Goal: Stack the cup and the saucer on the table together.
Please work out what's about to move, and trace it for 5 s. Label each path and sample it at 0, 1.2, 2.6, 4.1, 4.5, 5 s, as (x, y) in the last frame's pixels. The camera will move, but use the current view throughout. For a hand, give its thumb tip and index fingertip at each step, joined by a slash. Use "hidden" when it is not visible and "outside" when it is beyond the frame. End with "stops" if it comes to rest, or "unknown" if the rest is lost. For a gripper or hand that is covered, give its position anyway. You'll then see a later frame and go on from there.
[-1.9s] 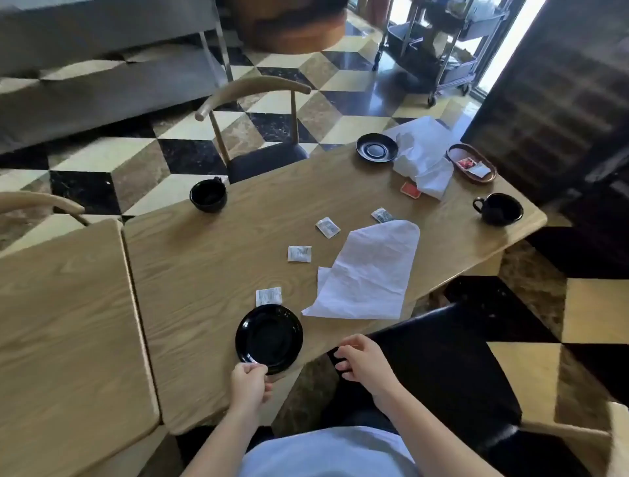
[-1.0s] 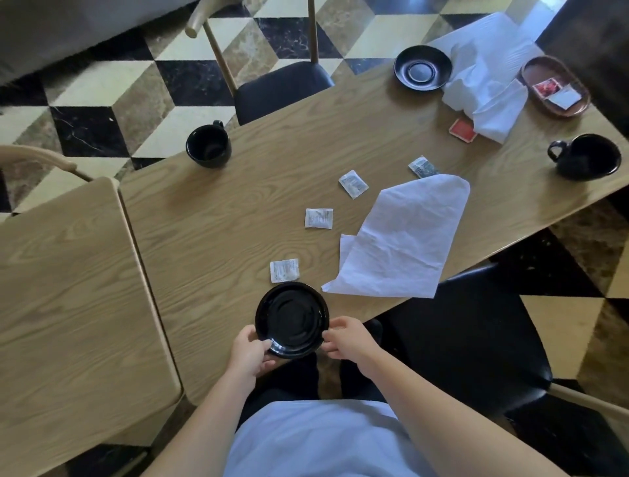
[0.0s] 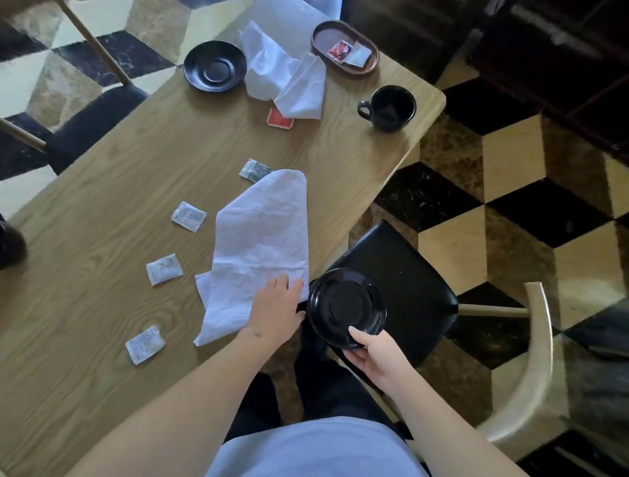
glossy black saucer: (347, 308) (307, 287) (282, 269) hidden hidden (283, 268)
matte black saucer: (214, 67) (214, 67) (214, 67) (213, 63) (210, 69) (124, 116)
white tissue napkin: (258, 251) (204, 223) (212, 232) stops
left hand: (299, 309)/(295, 291) (156, 254)/(151, 245) (223, 290)/(230, 289) (194, 94)/(194, 94) (192, 96)/(192, 90) (122, 153)/(117, 148)
right hand: (348, 332)/(348, 320) (312, 303)/(315, 290) (290, 280)/(304, 297) (238, 88)/(238, 96) (236, 91)/(234, 96) (160, 126)/(161, 131)

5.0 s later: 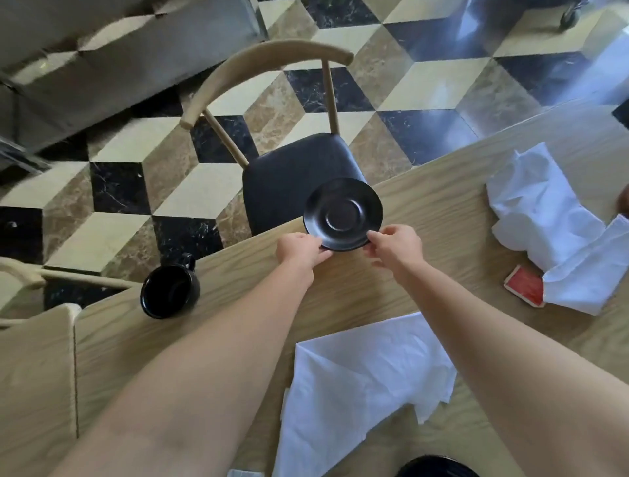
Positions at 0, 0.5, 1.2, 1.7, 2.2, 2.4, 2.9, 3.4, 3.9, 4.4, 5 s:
matte black saucer: (342, 214) (328, 224) stops
black cup: (169, 290) (169, 290) (169, 290) (169, 290) (195, 309) (228, 345) outside outside outside outside outside
left hand: (318, 244)/(316, 239) (305, 255)/(306, 250) (203, 330)/(219, 331) (157, 305)/(146, 313) (191, 334)/(170, 315) (218, 376)/(203, 344) outside/(285, 472) outside outside outside outside
right hand: (370, 236)/(371, 245) (359, 241)/(362, 247) (279, 288)/(283, 296) (183, 295)/(209, 285) (223, 324)/(219, 301) (250, 369)/(253, 345) outside outside outside outside outside

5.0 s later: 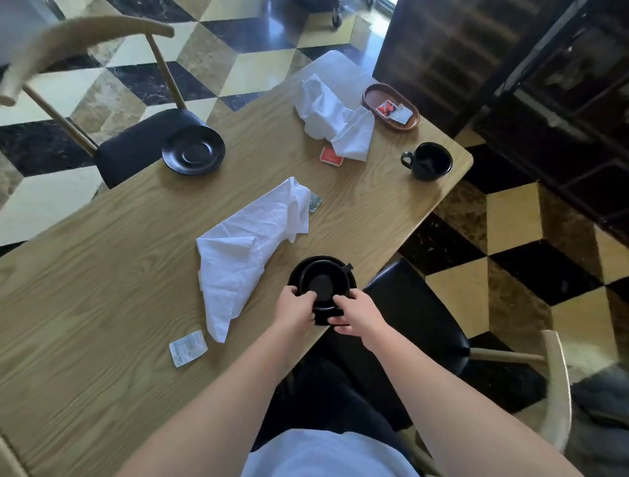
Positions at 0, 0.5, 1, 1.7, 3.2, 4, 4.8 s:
black cup: (430, 161) (430, 161) (430, 161) (399, 169) (188, 131) stops
left hand: (310, 295)/(302, 293) (367, 220)/(372, 218) (420, 154)/(394, 152) (385, 178)/(378, 175) (178, 150)/(168, 151) (186, 148)/(174, 146) (183, 150)/(175, 143)
right hand: (335, 295)/(335, 293) (401, 241)/(396, 245) (442, 170)/(444, 178) (411, 181)/(406, 177) (217, 145)/(206, 141) (211, 138)/(199, 129) (208, 140)/(200, 137)

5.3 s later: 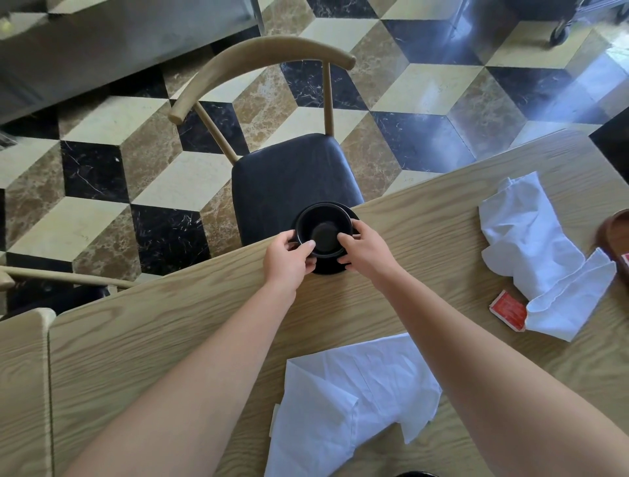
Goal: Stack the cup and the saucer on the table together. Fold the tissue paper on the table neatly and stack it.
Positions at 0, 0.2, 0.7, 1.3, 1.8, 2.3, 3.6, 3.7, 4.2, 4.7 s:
white tissue napkin: (346, 395) (346, 395) (346, 395) (346, 395) (361, 377) (370, 387) outside outside outside outside
left hand: (311, 243)/(302, 234) (307, 240)/(299, 235) (306, 265)/(303, 265) (301, 281)/(301, 285) (340, 441)/(310, 408) (323, 433)/(314, 425) unknown
right hand: (341, 234)/(338, 224) (341, 237)/(343, 235) (361, 247)/(360, 248) (359, 253)/(359, 260) (365, 417)/(370, 393) (323, 416)/(334, 418) unknown

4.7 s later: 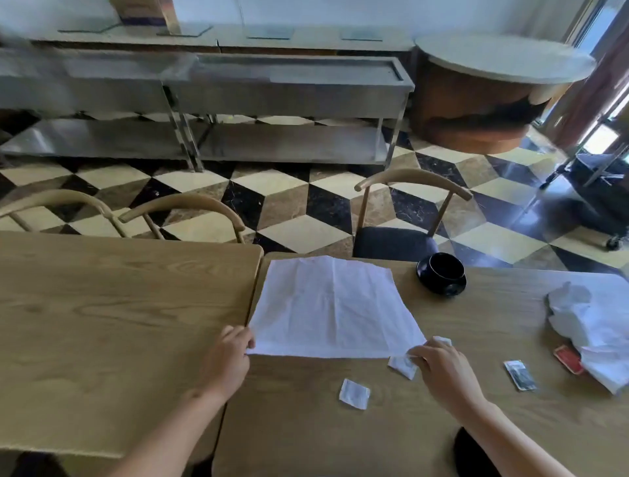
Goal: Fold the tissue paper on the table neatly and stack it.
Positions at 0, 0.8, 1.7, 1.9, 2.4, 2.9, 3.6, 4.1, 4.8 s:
white tissue napkin: (332, 309) (335, 356) (337, 339) (336, 341) (336, 341) (334, 336) (335, 341) (333, 342) (337, 337)
left hand: (230, 363)/(248, 350) (252, 377)/(256, 387) (269, 308)/(269, 312) (267, 306)/(267, 308) (269, 304)/(269, 307) (288, 310)/(278, 298) (298, 329)/(294, 311) (292, 328)/(288, 308) (345, 358)/(345, 345)
right hand: (413, 355)/(406, 359) (416, 413)/(409, 414) (403, 310)/(404, 317) (402, 309)/(406, 320) (405, 310)/(408, 315) (382, 309)/(390, 294) (364, 342)/(371, 322) (383, 345)/(389, 323) (392, 321)/(395, 328)

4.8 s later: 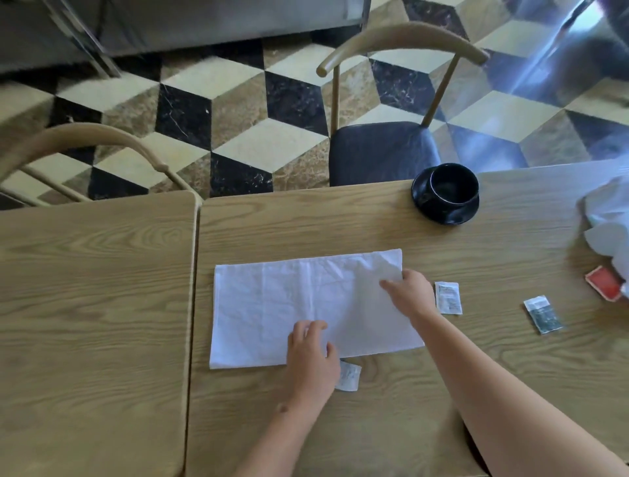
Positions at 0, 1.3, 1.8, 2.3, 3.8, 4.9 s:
white tissue napkin: (314, 309) (277, 327) (269, 202) (269, 303) (301, 306) (300, 304)
left hand: (325, 344)/(325, 324) (181, 243)/(177, 254) (169, 103)/(180, 106) (200, 333)/(209, 336) (250, 266)/(255, 273) (299, 314)/(299, 286)
right hand: (383, 282)/(387, 288) (351, 219)/(358, 227) (354, 84)/(360, 94) (364, 332)/(367, 346) (340, 262)/(336, 261) (310, 311)/(312, 282)

